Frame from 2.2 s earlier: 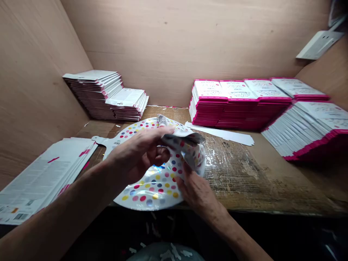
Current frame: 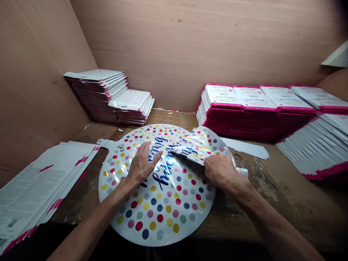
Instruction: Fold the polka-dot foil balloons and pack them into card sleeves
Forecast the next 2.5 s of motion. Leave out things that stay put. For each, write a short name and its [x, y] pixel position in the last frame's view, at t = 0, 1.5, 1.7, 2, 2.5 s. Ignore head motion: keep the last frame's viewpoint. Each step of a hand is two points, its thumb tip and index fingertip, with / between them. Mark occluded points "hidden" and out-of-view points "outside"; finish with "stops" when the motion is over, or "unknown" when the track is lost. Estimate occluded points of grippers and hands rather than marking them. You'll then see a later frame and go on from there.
polka-dot foil birthday balloon: [197, 151] [161, 158] [155, 162] [155, 175] [154, 162]
left hand: [163, 154]/[154, 146] [138, 166]/[136, 169] [129, 163]/[131, 162] [141, 189]/[151, 181] [146, 164]/[138, 160]

